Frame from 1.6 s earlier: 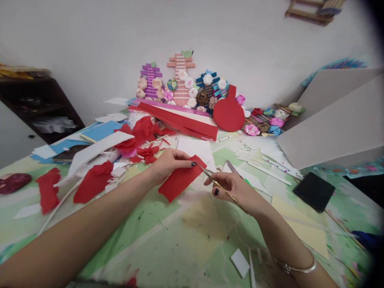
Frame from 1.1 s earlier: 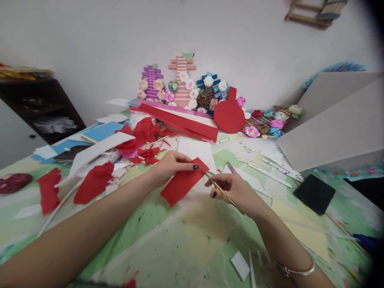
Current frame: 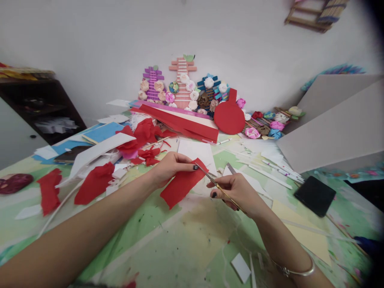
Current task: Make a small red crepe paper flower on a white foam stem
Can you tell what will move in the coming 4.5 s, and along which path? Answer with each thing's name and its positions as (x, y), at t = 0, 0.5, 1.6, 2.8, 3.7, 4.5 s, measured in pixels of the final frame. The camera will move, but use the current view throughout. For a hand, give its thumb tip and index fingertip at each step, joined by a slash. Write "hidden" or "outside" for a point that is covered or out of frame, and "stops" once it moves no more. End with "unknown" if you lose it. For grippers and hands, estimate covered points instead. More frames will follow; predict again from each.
red crepe paper piece: (182, 185) (183, 185) (186, 191) (191, 189) (204, 210) (204, 210)
gold-handled scissors: (220, 188) (219, 186) (218, 188) (220, 181) hidden (229, 189)
left hand: (198, 168)/(197, 168) (198, 169)/(197, 169) (202, 175)/(202, 174) (203, 170)/(204, 169) (188, 171)/(191, 169) (181, 165)/(186, 167)
right hand: (207, 193)/(207, 191) (207, 191)/(207, 193) (204, 194)/(206, 193) (206, 182)/(209, 185) unknown

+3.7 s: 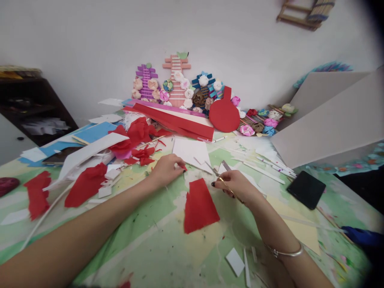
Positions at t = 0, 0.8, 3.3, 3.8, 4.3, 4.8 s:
red crepe paper piece: (200, 207) (200, 207) (201, 206) (205, 203) (207, 200) (209, 199)
gold-handled scissors: hidden (224, 186) (244, 189) stops
thin white foam strip: hidden hidden hidden hidden (185, 164) (200, 170)
left hand: (183, 169)/(186, 168) (176, 164)/(181, 166) unknown

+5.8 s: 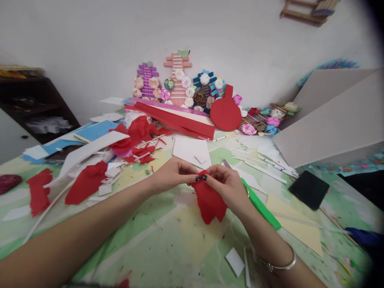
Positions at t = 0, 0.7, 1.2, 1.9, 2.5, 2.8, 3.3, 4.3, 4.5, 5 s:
red crepe paper piece: (210, 200) (205, 182) (206, 181) (203, 173) (206, 164) (200, 157) (200, 156) (187, 157) (190, 157) (193, 160)
left hand: (202, 178)/(203, 179) (195, 165)/(197, 166) (194, 162)/(195, 163) (195, 162)/(196, 161) (202, 172)/(208, 169) (203, 174)/(209, 171) (216, 189)/(203, 198) (204, 169)/(201, 173) (204, 172)/(202, 174) (203, 175)/(203, 173)
right hand: (204, 176)/(204, 177) (207, 177)/(207, 176) (209, 174)/(209, 175) (217, 168)/(216, 164) (206, 172)/(205, 169) (207, 173)/(207, 171) (216, 167)/(219, 164) (209, 174)/(210, 171) stops

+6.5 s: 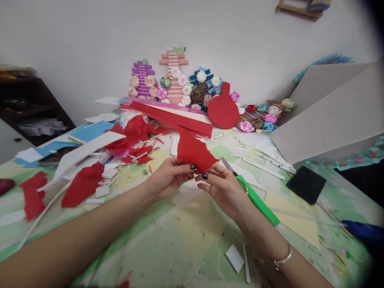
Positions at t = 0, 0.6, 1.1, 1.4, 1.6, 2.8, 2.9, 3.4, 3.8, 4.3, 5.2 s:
red crepe paper piece: (195, 152) (196, 154) (189, 148) (186, 145) (183, 141) (189, 146) (190, 146) (191, 144) (190, 144) (188, 144) (197, 154)
gold-handled scissors: (242, 184) (242, 184) (223, 183) (219, 177) (215, 174) (206, 178) (206, 178) (206, 178) (206, 177) (206, 179) (231, 162)
left hand: (197, 167)/(198, 164) (197, 165)/(198, 164) (190, 157)/(190, 154) (187, 154)/(185, 152) (183, 151)/(182, 147) (189, 155)/(190, 150) (189, 156)/(190, 150) (189, 156)/(190, 150) (189, 156)/(189, 150) (189, 156)/(189, 150) (196, 167)/(197, 161)
right hand: (205, 177)/(204, 165) (201, 173)/(198, 174) (229, 186)/(231, 186) (221, 186)/(225, 188) (210, 176)/(218, 181) (197, 178)/(208, 184) (196, 179)/(208, 185) (198, 178)/(209, 185) (198, 179)/(209, 185) (195, 182)/(210, 185) (213, 163)/(219, 165)

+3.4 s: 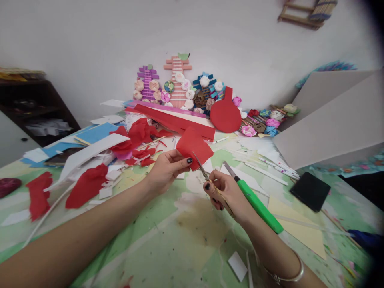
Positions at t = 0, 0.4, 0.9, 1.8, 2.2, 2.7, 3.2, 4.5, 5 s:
red crepe paper piece: (194, 148) (194, 148) (192, 148) (200, 158) (209, 167) (203, 168) (198, 162) stops
gold-handled scissors: (211, 182) (210, 182) (210, 183) (235, 167) (235, 169) (235, 168) (232, 167) (209, 182) (209, 183)
left hand: (193, 160)/(193, 154) (192, 160)/(193, 154) (192, 160)/(192, 153) (200, 171)/(201, 164) (203, 181)/(209, 169) (200, 171)/(198, 163) (198, 166)/(198, 164) stops
right hand: (202, 182)/(212, 189) (201, 183)/(212, 189) (199, 186)/(213, 189) (217, 167)/(222, 169) (216, 170)/(228, 168) (215, 170)/(226, 170) (215, 169)/(222, 173) (198, 180)/(206, 192) (197, 179)/(207, 192)

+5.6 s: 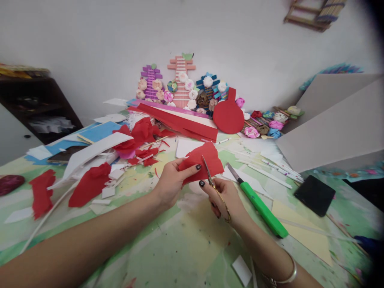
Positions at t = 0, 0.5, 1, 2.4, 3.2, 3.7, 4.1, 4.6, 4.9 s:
red crepe paper piece: (202, 162) (201, 161) (195, 154) (199, 166) (198, 167) (197, 168) (198, 173) stops
left hand: (202, 165)/(201, 161) (203, 168)/(201, 163) (194, 155)/(192, 152) (197, 160)/(199, 157) (196, 160)/(199, 156) (197, 160)/(200, 157) (202, 165)/(205, 163) (204, 169)/(207, 166) (203, 169)/(207, 166)

